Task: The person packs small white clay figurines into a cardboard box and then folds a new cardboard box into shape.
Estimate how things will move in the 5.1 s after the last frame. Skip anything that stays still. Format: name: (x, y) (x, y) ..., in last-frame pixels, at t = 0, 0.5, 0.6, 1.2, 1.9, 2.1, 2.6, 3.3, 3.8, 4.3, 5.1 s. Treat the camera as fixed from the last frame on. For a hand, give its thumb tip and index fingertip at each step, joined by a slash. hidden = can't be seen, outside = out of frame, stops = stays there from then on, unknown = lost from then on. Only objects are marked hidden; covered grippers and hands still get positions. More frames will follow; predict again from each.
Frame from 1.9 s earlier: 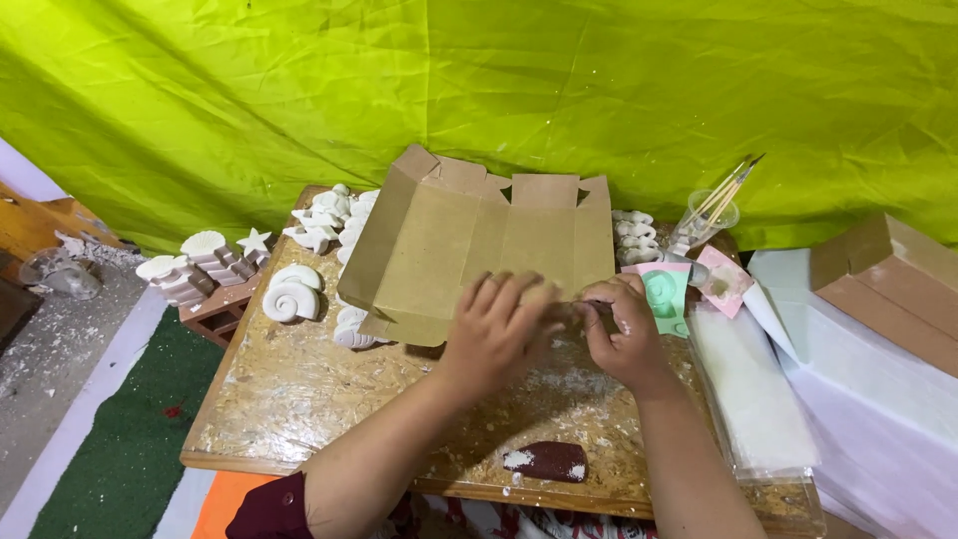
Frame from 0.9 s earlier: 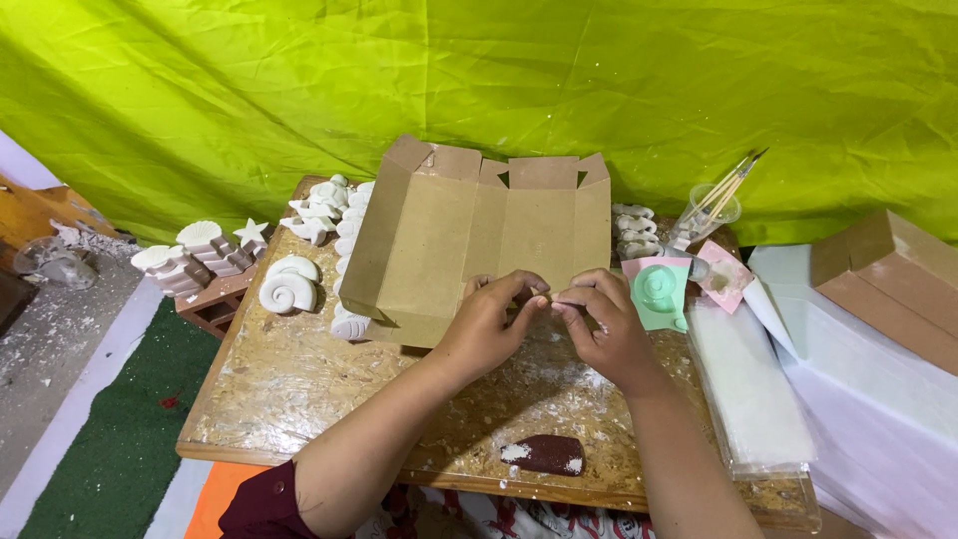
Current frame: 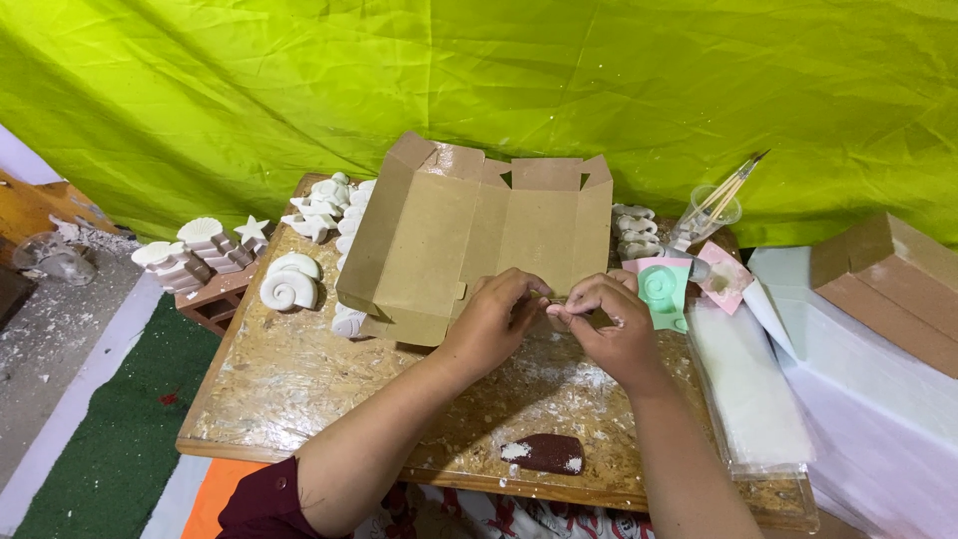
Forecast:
unfolded brown cardboard box: (482, 240) (475, 237) (475, 237) (478, 238) (475, 238) (476, 238) (479, 240) (485, 242) (485, 246) (493, 265) (473, 265)
left hand: (536, 307)/(548, 291) (537, 298)/(545, 287) (535, 298)/(545, 286) (537, 303)/(548, 287) (527, 308)/(549, 280) (531, 308)/(550, 282) (535, 311)/(547, 293) (545, 351)/(555, 348) (556, 372)/(560, 353) (529, 289)/(521, 257) (547, 328)/(563, 301)
right hand: (553, 308)/(571, 316) (567, 306)/(572, 307) (565, 307)/(567, 307) (557, 311)/(558, 311) (557, 311)/(557, 311) (554, 314)/(552, 314) (555, 318)/(555, 319) (606, 266)/(628, 244) (605, 275)/(636, 233) (617, 315)/(679, 291) (598, 356)/(626, 351)

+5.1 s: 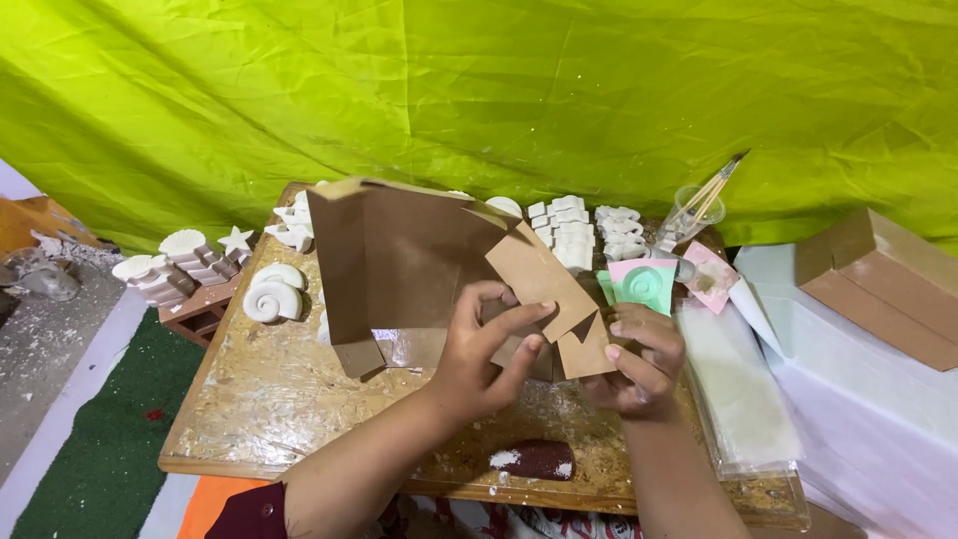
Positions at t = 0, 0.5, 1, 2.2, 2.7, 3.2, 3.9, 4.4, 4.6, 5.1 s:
unfolded brown cardboard box: (457, 273) (456, 268) (453, 298) (454, 292) (458, 289) (452, 296) (454, 293) (456, 301) (470, 303) (531, 277)
left hand: (533, 334)/(547, 307) (535, 322)/(491, 259) (549, 359)/(541, 330) (540, 357)/(541, 333) (539, 352)/(538, 318) (535, 365)/(541, 351) (510, 329)/(536, 320) (526, 356)/(550, 346) (526, 340)/(544, 364) (591, 455)/(591, 458)
right hand: (585, 361)/(612, 356) (576, 356)/(571, 362) (576, 399)/(579, 388) (564, 387)/(570, 389) (573, 396)/(574, 393) (556, 398)/(559, 383) (553, 382)/(554, 378) (570, 370)/(568, 360) (574, 357)/(597, 323) (716, 295)/(698, 266)

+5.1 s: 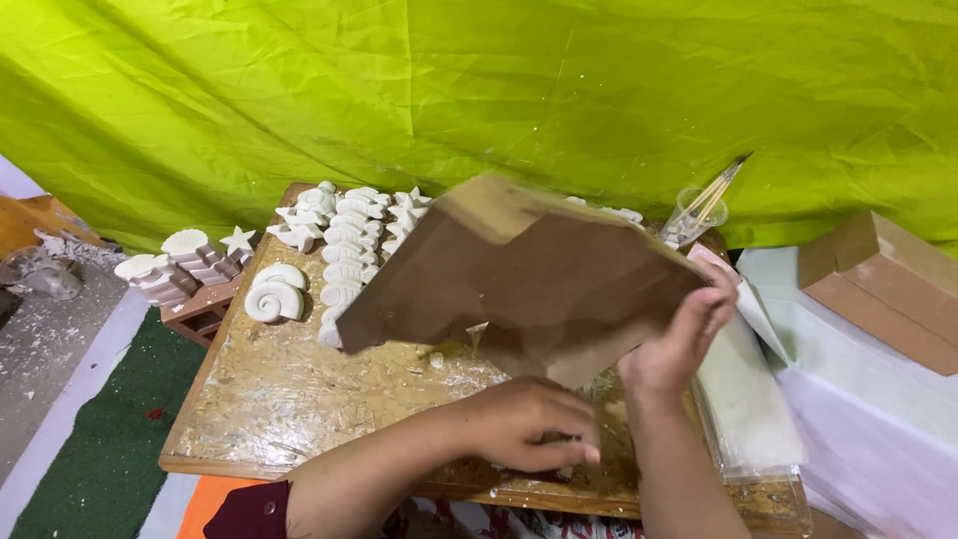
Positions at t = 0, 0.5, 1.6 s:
unfolded brown cardboard box: (531, 277) (583, 204) (556, 226)
left hand: (592, 456)/(592, 459) (576, 429)/(559, 441) (490, 296)/(504, 286)
right hand: (718, 296)/(699, 266) (752, 279)/(715, 248) (723, 276)/(693, 233)

